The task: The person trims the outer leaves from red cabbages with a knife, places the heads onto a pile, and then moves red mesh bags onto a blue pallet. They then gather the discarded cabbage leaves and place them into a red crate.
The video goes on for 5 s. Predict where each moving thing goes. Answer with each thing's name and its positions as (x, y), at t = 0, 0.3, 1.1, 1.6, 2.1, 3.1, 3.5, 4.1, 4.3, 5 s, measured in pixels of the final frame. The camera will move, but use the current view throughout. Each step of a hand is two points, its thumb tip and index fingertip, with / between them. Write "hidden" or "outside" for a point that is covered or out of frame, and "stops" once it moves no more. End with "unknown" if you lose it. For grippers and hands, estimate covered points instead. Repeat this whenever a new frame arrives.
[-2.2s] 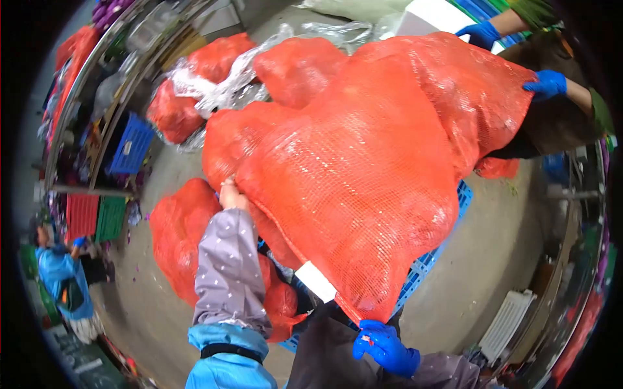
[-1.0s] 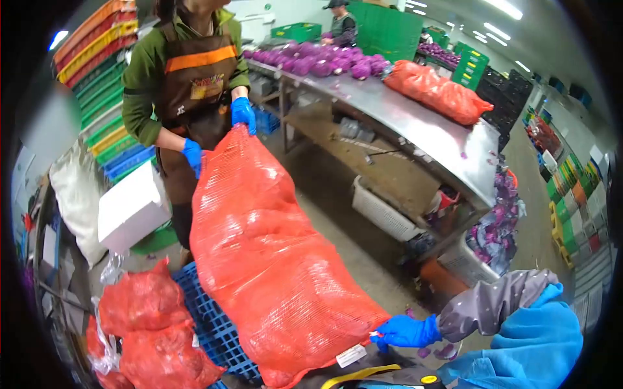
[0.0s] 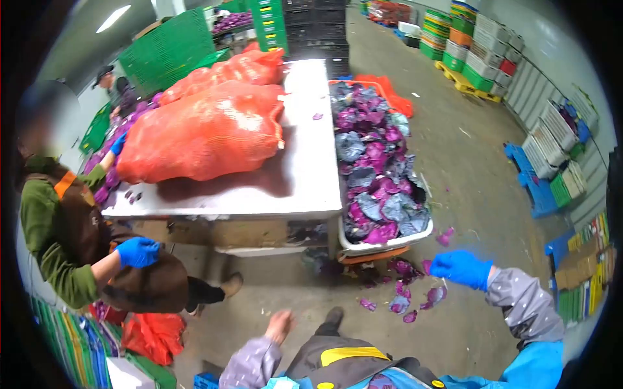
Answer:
left hand: (290, 312)/(291, 313) (306, 320)/(307, 322) (415, 228)/(412, 230) (392, 171)/(390, 171) (399, 148)/(399, 167) (385, 131)/(383, 141) (374, 123)/(372, 132) (353, 126)/(344, 128) (353, 130)/(345, 133) (364, 159)/(369, 165)
right hand: (436, 272)/(435, 270) (469, 273)/(469, 276) (513, 248)/(512, 248) (509, 191)/(509, 192) (454, 116)/(455, 116) (347, 117)/(337, 118) (357, 111)/(349, 116) (347, 116)/(345, 117) (347, 119)/(345, 120) (347, 84)/(342, 82)

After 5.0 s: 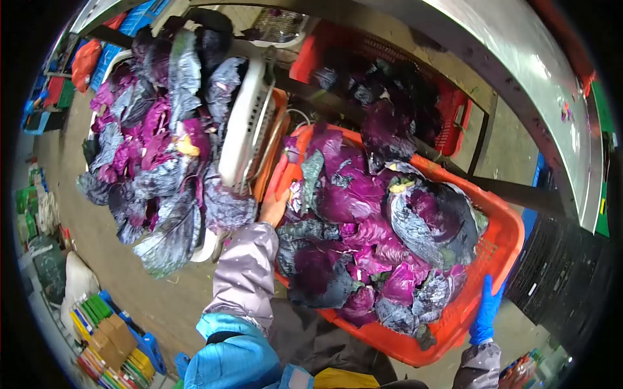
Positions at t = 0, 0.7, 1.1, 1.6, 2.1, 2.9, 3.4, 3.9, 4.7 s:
red plastic crate: (394, 243) (394, 254) (397, 261) (387, 245) stops
bunch of discarded cabbage leaves: (375, 233) (406, 262) (460, 296) (450, 274) (484, 308) (517, 329) hidden hidden hidden
left hand: (288, 189)/(282, 195) (281, 245)/(273, 231) (296, 193)/(287, 157) (348, 194)/(345, 156) (345, 216)/(346, 181) (429, 273)/(414, 245) (437, 285)/(433, 271) (607, 183)/(603, 170) unknown
right hand: (493, 278)/(506, 268) (486, 275)/(482, 282) (481, 270)/(492, 265) (420, 234)/(435, 216) (398, 288)/(420, 265) (458, 384)/(450, 384) (516, 344)/(508, 350) (539, 273)/(536, 273) unknown

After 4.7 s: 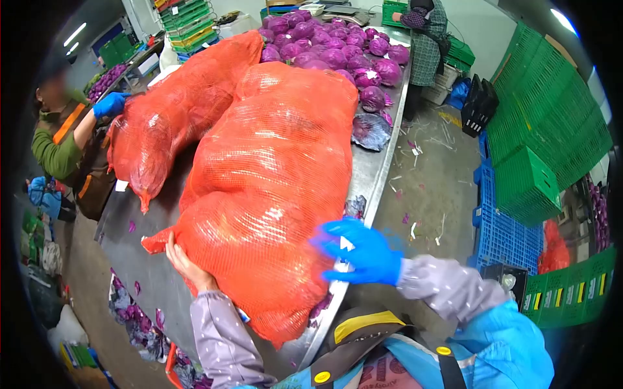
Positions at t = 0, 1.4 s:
red mesh sack of cabbages with printed tag: (268, 190) (272, 143)
large blue-grey cabbage leaf: (371, 131) (359, 141)
left hand: (177, 246)/(173, 234) (193, 226)/(179, 217)
right hand: (334, 273)/(321, 242) (363, 141)/(359, 136)

